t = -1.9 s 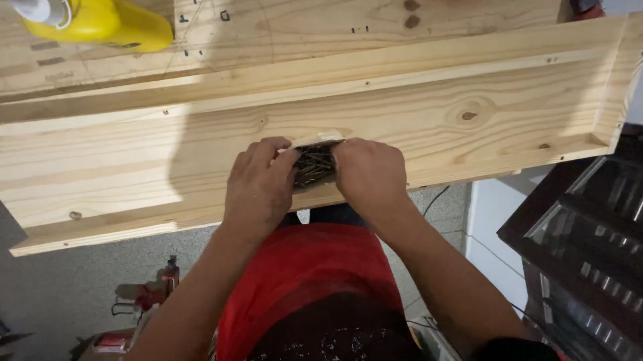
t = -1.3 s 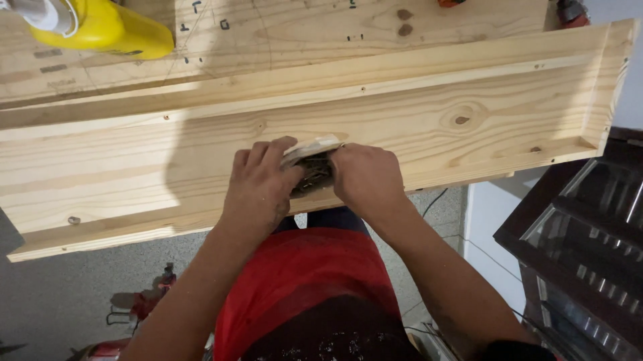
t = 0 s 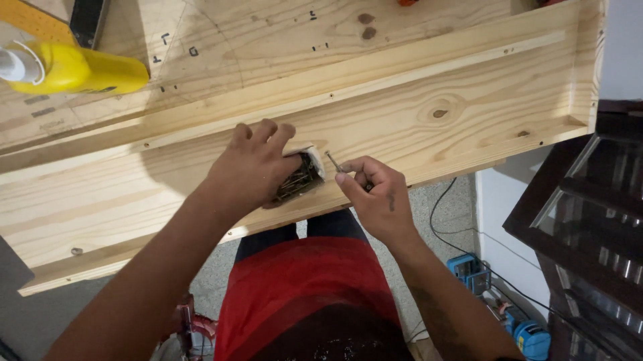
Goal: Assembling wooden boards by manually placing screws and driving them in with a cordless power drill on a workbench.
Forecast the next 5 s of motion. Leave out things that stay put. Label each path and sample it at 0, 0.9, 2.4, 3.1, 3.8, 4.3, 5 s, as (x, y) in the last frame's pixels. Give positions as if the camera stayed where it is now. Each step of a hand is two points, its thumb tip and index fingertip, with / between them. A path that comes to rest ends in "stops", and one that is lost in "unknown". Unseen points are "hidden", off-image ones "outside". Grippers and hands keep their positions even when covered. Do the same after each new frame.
handful of screws: (337, 165) (331, 171) (328, 176) (326, 181) (322, 205) (306, 251) (294, 258)
left hand: (284, 167)/(284, 170) (286, 171)/(289, 171) (288, 179)/(287, 173) (286, 174)/(289, 168) (290, 207)/(291, 205) (286, 260)/(286, 253) (236, 242)/(238, 215)
right hand: (340, 175)/(340, 172) (337, 178)/(336, 176) (336, 183)/(336, 181) (337, 188)/(335, 187) (342, 196)/(316, 185) (317, 250)/(294, 220) (292, 280)/(273, 244)

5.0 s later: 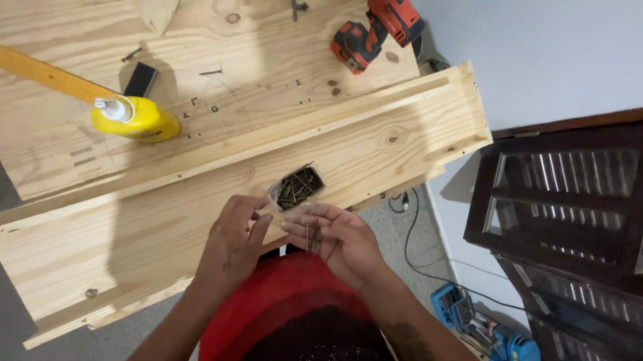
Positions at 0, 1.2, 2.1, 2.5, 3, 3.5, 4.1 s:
small box of screws: (297, 188) (282, 74) (255, 33) stops
orange and black cordless drill: (380, 30) (380, 30) (380, 30) (380, 30) outside outside (489, 320)
handful of screws: (310, 238) hidden (284, 77) stops
dark screw: (211, 72) (211, 72) (218, 68) (233, 85) (270, 156) (301, 205) hidden
left hand: (272, 216)/(268, 203) (257, 88)/(253, 72) (212, 70)/(213, 67) (234, 90)/(226, 85) (276, 160)/(268, 148) (305, 204)/(305, 202) (347, 240)/(346, 235)
right hand: (320, 230)/(302, 209) (311, 41)/(318, 71) (289, 72)/(277, 56) (293, 73)/(293, 57) (378, 38)/(390, 26) (423, 37)/(425, 34) (454, 305)/(451, 318)

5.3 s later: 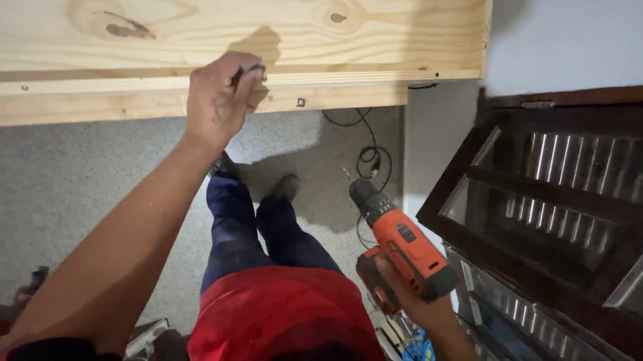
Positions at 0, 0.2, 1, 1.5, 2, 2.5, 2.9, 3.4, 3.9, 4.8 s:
orange and black cordless drill: (402, 251) (415, 231) (353, 79) (334, 78) (324, 74) (306, 50) (310, 46) (297, 60) (305, 52) (320, 57)
dark screw: (257, 68) (261, 68) (271, 77) stops
left hand: (257, 69)/(261, 70) (259, 68)/(263, 65) (268, 77)/(273, 83) (268, 78)/(255, 93) (259, 76)/(261, 89) (256, 78)/(275, 82) (263, 90)/(269, 73) (258, 93)/(253, 78) (252, 85)/(248, 80) (253, 86)/(249, 86)
right hand: (385, 261)/(389, 262) (387, 244)/(388, 242) (340, 102)/(356, 94) (333, 93)/(364, 105) (324, 84)/(362, 105) (326, 88)/(358, 73) (322, 87)/(296, 74) (316, 79)/(304, 78) (337, 84)/(320, 81) (340, 75)/(371, 70)

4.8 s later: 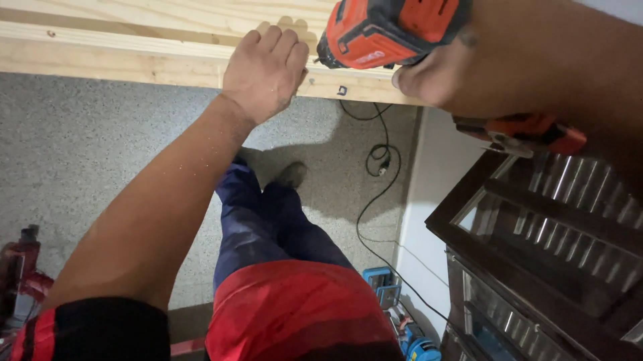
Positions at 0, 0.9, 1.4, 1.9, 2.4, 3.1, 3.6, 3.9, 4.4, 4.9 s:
orange and black cordless drill: (397, 35) (396, 26) (383, 17) (364, 14) (384, 17) (366, 21) (364, 22) (366, 19) (378, 16) (385, 12)
left hand: (297, 60)/(293, 59) (284, 72)/(291, 45) (286, 60)/(287, 45) (285, 73)/(291, 41) (291, 58)/(286, 51) (278, 48)/(280, 57) (291, 61)/(291, 62) (296, 63)/(294, 58) (288, 64)/(284, 55) (285, 63)/(289, 55)
right hand: (413, 60)/(456, 58) (405, 65)/(425, 91) (370, 62)/(338, 46) (358, 55)/(337, 61) (380, 63)/(382, 67) (358, 64)/(346, 58) (357, 64)/(340, 54) (350, 67)/(347, 63) (363, 57)/(354, 50) (371, 60)/(379, 62)

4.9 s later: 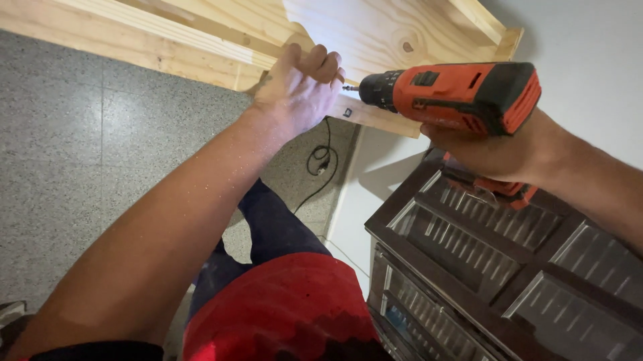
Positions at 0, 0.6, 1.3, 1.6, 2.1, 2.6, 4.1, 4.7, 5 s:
orange and black cordless drill: (454, 97) (462, 97) (448, 104) (439, 104) (429, 111) (439, 108) (516, 80) (473, 43) outside
left hand: (313, 88)/(317, 80) (323, 90)/(322, 81) (322, 82)/(313, 87) (283, 82)/(315, 91) (320, 87)/(324, 86) (330, 92)/(328, 84) (306, 84)/(315, 66) (326, 81)/(332, 68) (166, 41)/outside
right hand: (430, 128)/(439, 133) (435, 138)/(432, 134) (418, 131)/(395, 93) (414, 129)/(404, 103) (409, 134)/(424, 130) (433, 140)/(419, 128) (487, 81)/(491, 75) (422, 45)/(438, 30) outside

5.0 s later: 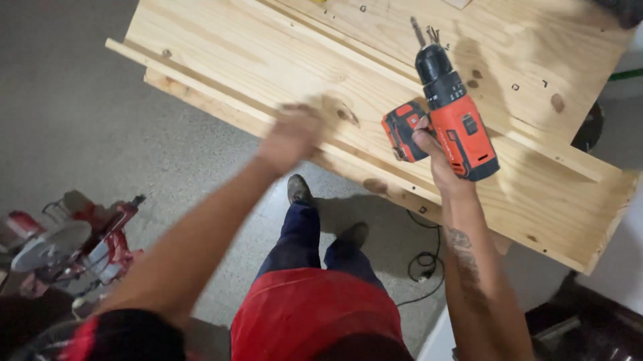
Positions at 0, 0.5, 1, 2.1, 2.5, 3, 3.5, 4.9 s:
orange and black cordless drill: (452, 128) (426, 110) (421, 112) stops
left hand: (318, 146)/(323, 126) (270, 118)/(270, 114) (266, 126)/(280, 104) (265, 114)/(264, 106) (267, 121)/(274, 108) (264, 123)/(279, 114) (264, 117)/(275, 114) (268, 103)/(265, 102)
right hand: (413, 130)/(427, 117) (394, 117)/(399, 110) (293, 152)/(309, 130) (286, 127)/(291, 123) (286, 139)/(298, 121) (469, 22)/(462, 35) (441, 29)/(450, 21) outside

